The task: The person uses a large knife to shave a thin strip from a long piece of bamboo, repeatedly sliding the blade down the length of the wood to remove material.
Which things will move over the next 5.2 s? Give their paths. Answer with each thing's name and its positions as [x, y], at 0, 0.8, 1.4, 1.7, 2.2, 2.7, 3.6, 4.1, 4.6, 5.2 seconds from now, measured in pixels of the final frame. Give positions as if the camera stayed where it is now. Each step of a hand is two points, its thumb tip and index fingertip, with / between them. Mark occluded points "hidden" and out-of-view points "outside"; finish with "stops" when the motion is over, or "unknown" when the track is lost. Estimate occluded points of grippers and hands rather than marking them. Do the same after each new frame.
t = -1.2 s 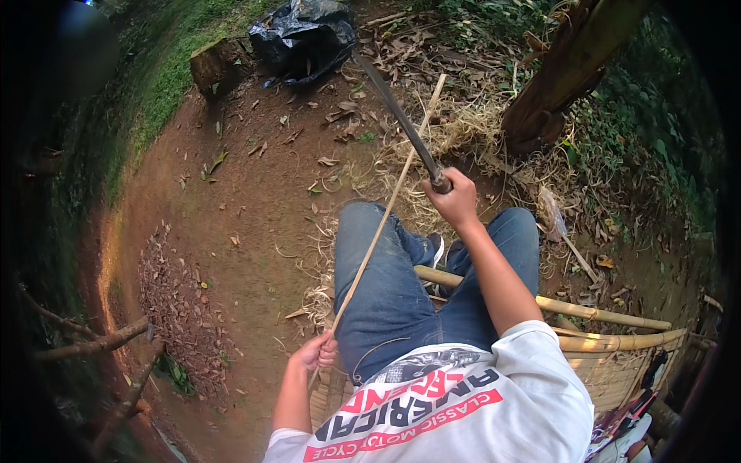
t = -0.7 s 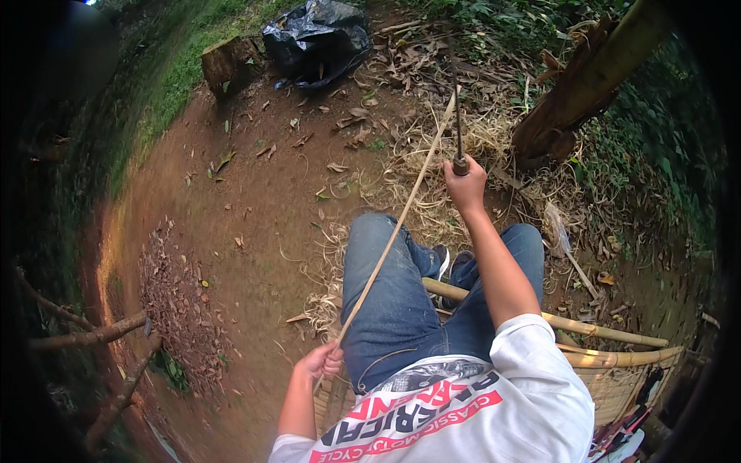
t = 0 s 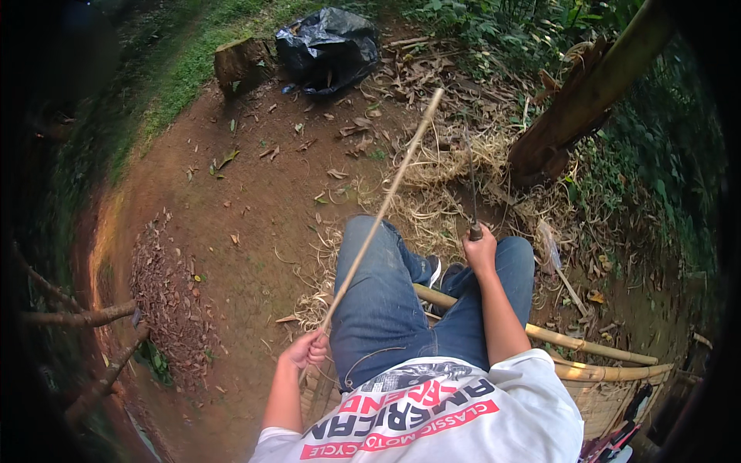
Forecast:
long thin bamboo strip: [373, 231] [219, 252] [388, 286] [390, 302] [403, 292] [393, 272] [388, 261] [391, 256] [388, 258] [395, 240]
large knife with wooden handle: [472, 188] [513, 222] [512, 244] [517, 243] [518, 215] [389, 248] [384, 236] [393, 220] [389, 219] [413, 188]
left hand: [318, 327]/[312, 346] [299, 228]/[327, 235] [403, 275]/[419, 261] [425, 317]/[434, 309] [320, 339]/[311, 347] [333, 345]/[326, 358] [337, 335]/[328, 354] [342, 334]/[338, 349] stops
right hand: [466, 235]/[470, 228] [462, 269]/[463, 274] [464, 269]/[464, 264] [478, 258]/[480, 258] [489, 238]/[487, 236] [419, 296]/[426, 290] [417, 259]/[440, 254] [424, 244]/[448, 244] [426, 241]/[447, 237] [444, 213]/[469, 212]

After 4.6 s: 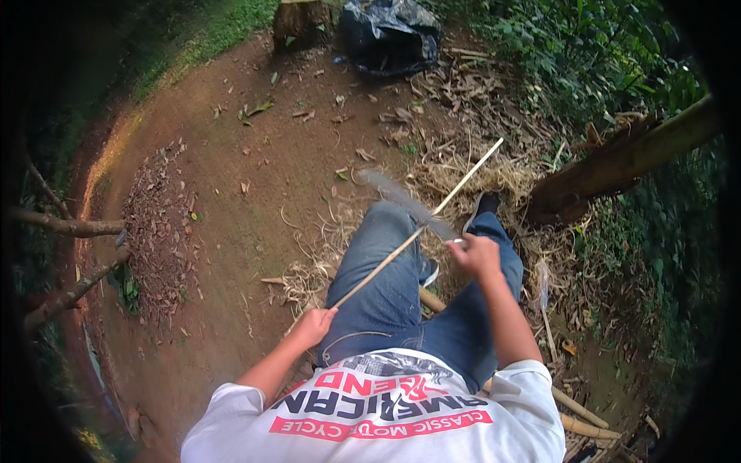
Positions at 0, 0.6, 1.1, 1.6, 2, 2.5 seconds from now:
long thin bamboo strip: [402, 248] [413, 233] [404, 237] [396, 236] [410, 219] [417, 233]
large knife with wooden handle: [417, 211] [447, 190] [402, 216] [387, 209] [536, 164] [506, 221]
left hand: [336, 309]/[326, 324] [336, 307]/[327, 319] [334, 305]/[324, 317] [328, 307]/[320, 319] [324, 309]/[318, 319] [326, 303]/[313, 316]
right hand: [446, 242]/[464, 245] [469, 222]/[490, 229] [435, 237]/[460, 240] [417, 239]/[440, 243] [531, 182]/[534, 203] [478, 245]/[477, 258]

